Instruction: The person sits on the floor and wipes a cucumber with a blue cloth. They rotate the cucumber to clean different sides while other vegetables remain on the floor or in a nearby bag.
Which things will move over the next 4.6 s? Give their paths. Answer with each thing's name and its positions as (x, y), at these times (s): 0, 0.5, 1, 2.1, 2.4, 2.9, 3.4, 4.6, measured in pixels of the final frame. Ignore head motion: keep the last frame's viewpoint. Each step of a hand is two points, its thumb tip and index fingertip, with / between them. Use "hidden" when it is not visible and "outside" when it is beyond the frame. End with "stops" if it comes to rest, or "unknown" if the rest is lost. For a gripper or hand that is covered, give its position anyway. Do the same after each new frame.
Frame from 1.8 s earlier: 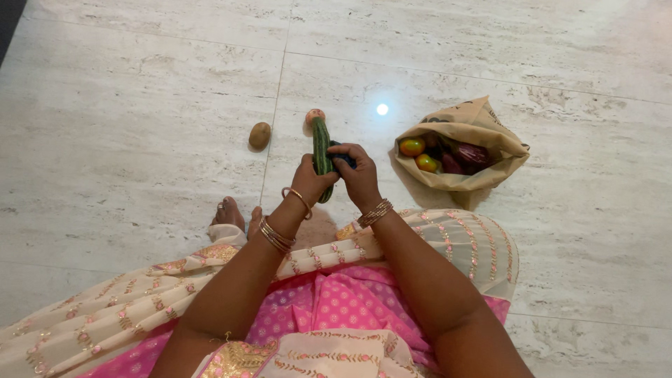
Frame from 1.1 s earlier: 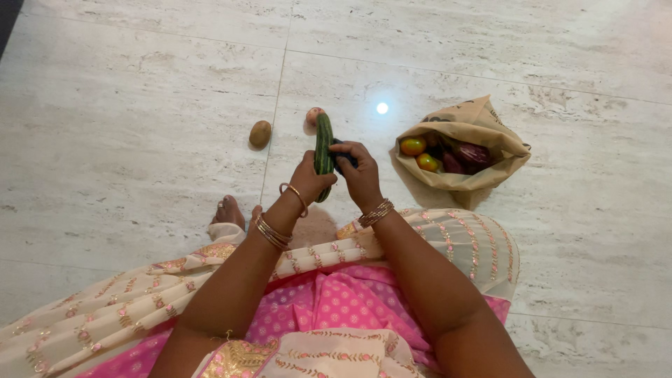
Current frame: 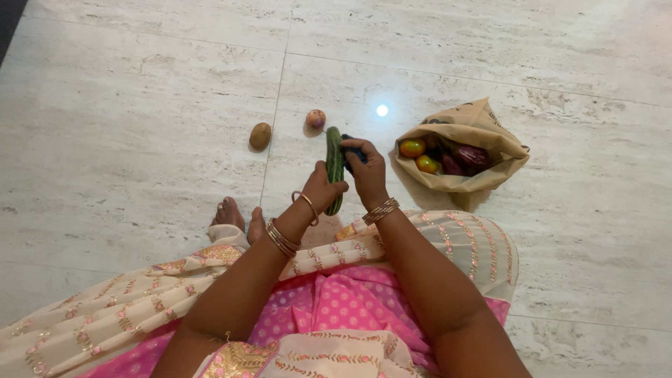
green cucumber: (335, 170) (349, 173) (338, 168) (332, 162) (336, 162) (327, 163) (339, 169) (349, 173)
blue cloth: (354, 153) (365, 150) (354, 155) (351, 157) (354, 156) (345, 159) (357, 153) (369, 147)
left hand: (346, 184)/(331, 173) (358, 193)/(344, 164) (356, 186)/(338, 167) (344, 178)/(330, 157) (351, 184)/(333, 159) (340, 180)/(327, 166) (349, 186)/(338, 173) (358, 199)/(347, 175)
right hand: (348, 153)/(343, 145) (360, 146)/(357, 138) (348, 154)/(343, 147) (346, 156)/(342, 147) (349, 154)/(345, 147) (339, 159)/(335, 152) (349, 149)/(347, 140) (363, 146)/(359, 133)

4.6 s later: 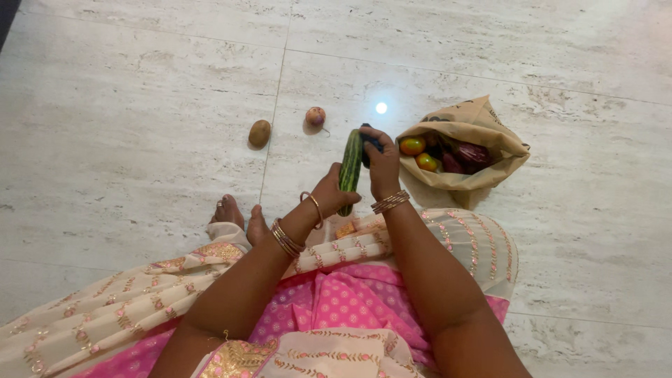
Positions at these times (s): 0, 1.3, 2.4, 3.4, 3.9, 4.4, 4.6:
green cucumber: (350, 171) (345, 164) (339, 160) (312, 158) (334, 165) (297, 154) (294, 151)
blue cloth: (370, 145) (360, 149) (353, 145) (320, 159) (340, 141) (309, 166) (306, 167)
left hand: (358, 197)/(347, 173) (356, 183)/(353, 170) (346, 160)/(343, 162) (297, 146)/(311, 151) (325, 150)/(333, 161) (283, 143)/(297, 148) (278, 138)/(295, 143)
right hand: (364, 143)/(359, 131) (358, 144)/(354, 138) (352, 146)/(348, 129) (324, 167)/(313, 155) (342, 154)/(334, 141) (313, 178)/(302, 167) (311, 183)/(300, 171)

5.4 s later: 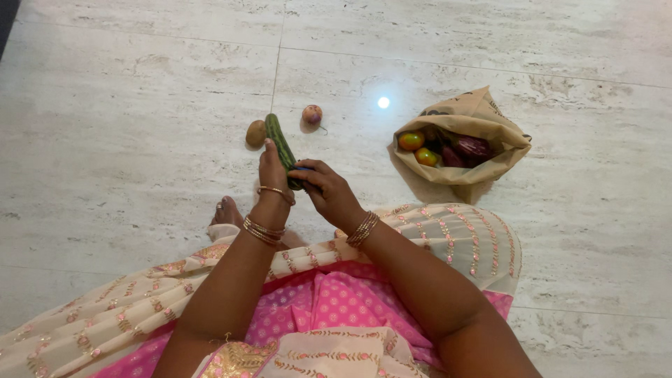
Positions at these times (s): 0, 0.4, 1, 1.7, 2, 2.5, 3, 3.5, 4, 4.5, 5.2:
green cucumber: (285, 152) (340, 168) (295, 151) (300, 156) (307, 156) (323, 162) (324, 164) (299, 157) (344, 174) (287, 156) (321, 164)
blue cloth: (299, 171) (302, 169) (305, 167) (309, 163) (313, 158) (312, 160) (310, 162) (309, 164) hidden hidden hidden
left hand: (264, 139)/(283, 144) (329, 156)/(341, 166) (276, 140)/(294, 146) (285, 141)/(303, 149) (294, 140)/(308, 145) (312, 145)/(325, 154) (312, 147)/(326, 154) (284, 144)/(296, 151) (337, 156)/(344, 172) (270, 142)/(286, 151) (310, 152)/(322, 161)
right hand: (306, 184)/(293, 173) (348, 144)/(340, 132) (311, 179)/(300, 168) (314, 174)/(304, 160) (316, 172)/(306, 158) (330, 157)/(321, 145) (329, 157)/(322, 147) (313, 174)/(304, 166) (348, 145)/(342, 136) (308, 184)/(298, 173) (328, 161)/(320, 152)

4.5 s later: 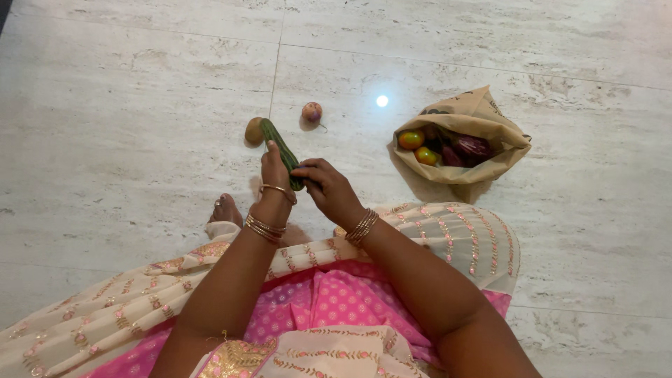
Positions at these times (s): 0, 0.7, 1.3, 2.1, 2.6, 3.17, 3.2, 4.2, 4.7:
green cucumber: (286, 154) (319, 163) (340, 171) (309, 158) (304, 164) (345, 173) (345, 173) (309, 158) (343, 171)
blue cloth: hidden hidden (348, 149) (317, 152) (316, 159) (351, 138) (352, 139) (318, 158) (349, 136)
left hand: (268, 140)/(285, 149) (308, 151)/(321, 159) (328, 159)/(340, 168) (297, 150)/(309, 151) (292, 152)/(305, 158) (331, 161)/(342, 169) (333, 163)/(344, 170) (293, 147)/(307, 150) (333, 155)/(344, 164)
right hand: (307, 182)/(297, 172) (327, 160)/(319, 150) (345, 147)/(338, 137) (325, 169)/(309, 152) (319, 177)/(306, 157) (353, 150)/(340, 131) (356, 149)/(342, 130) (323, 167)/(310, 158) (354, 146)/(342, 132)

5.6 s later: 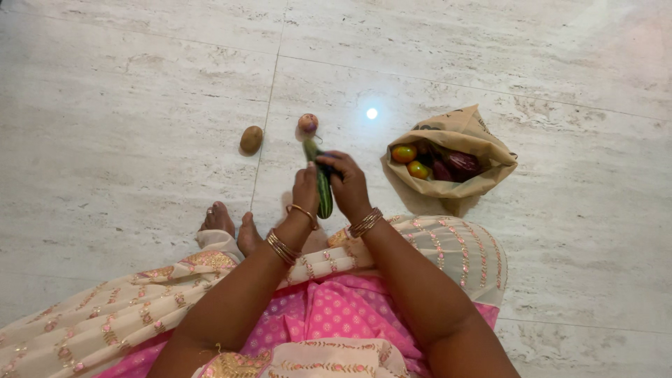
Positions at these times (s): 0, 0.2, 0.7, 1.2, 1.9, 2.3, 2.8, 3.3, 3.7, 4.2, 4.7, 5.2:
green cucumber: (320, 178) (282, 165) (331, 184) (302, 170) (293, 167) (314, 177) (327, 182) (286, 166) (327, 182) (303, 171) (290, 167) (331, 179)
blue cloth: (326, 165) (299, 182) (338, 158) (314, 170) (304, 176) (324, 170) (338, 159) (301, 182) (342, 160) (313, 170) (305, 177) (343, 157)
left hand: (309, 163)/(319, 172) (267, 155)/(280, 161) (327, 164)/(331, 180) (288, 153)/(301, 160) (279, 152)/(292, 158) (306, 159)/(311, 172) (316, 166)/(326, 174) (270, 152)/(284, 157) (329, 167)/(328, 175) (292, 154)/(302, 167) (278, 152)/(287, 162) (337, 171)/(328, 176)
right hand: (332, 170)/(319, 158) (308, 194)/(294, 183) (342, 164)/(332, 150) (318, 182)/(305, 169) (311, 187)/(299, 176) (326, 175)/(316, 160) (340, 166)/(330, 151) (307, 193)/(294, 181) (343, 164)/(334, 147) (318, 181)/(307, 168) (311, 190)/(298, 175) (345, 164)/(337, 145)

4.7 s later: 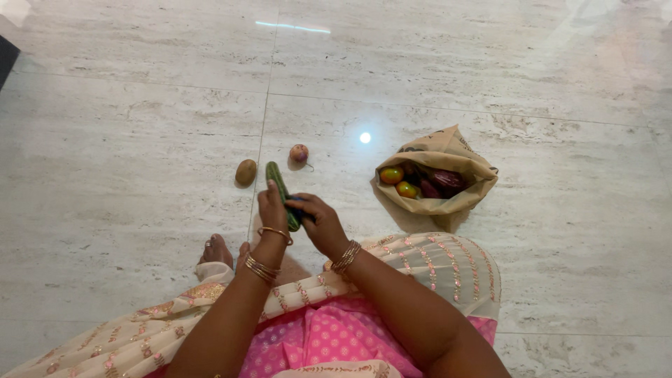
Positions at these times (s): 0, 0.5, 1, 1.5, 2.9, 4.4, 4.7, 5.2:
green cucumber: (282, 195) (322, 204) (288, 188) (298, 193) (328, 207) (331, 201) (304, 190) (325, 196)
blue cloth: (296, 204) (331, 182) (301, 202) (309, 197) (336, 182) (344, 177) (318, 194) (338, 182)
left hand: (270, 181)/(280, 190) (326, 195)/(320, 200) (280, 181)/(283, 185) (292, 183)/(294, 190) (330, 197)/(331, 209) (340, 203)/(330, 190) (301, 184)/(301, 183) (334, 199)/(325, 193)
right hand: (302, 215)/(289, 202) (333, 188)/(324, 172) (305, 211)/(294, 199) (313, 204)/(301, 188) (340, 187)/(330, 172) (346, 181)/(339, 165) (319, 199)/(309, 184) (339, 185)/(331, 169)

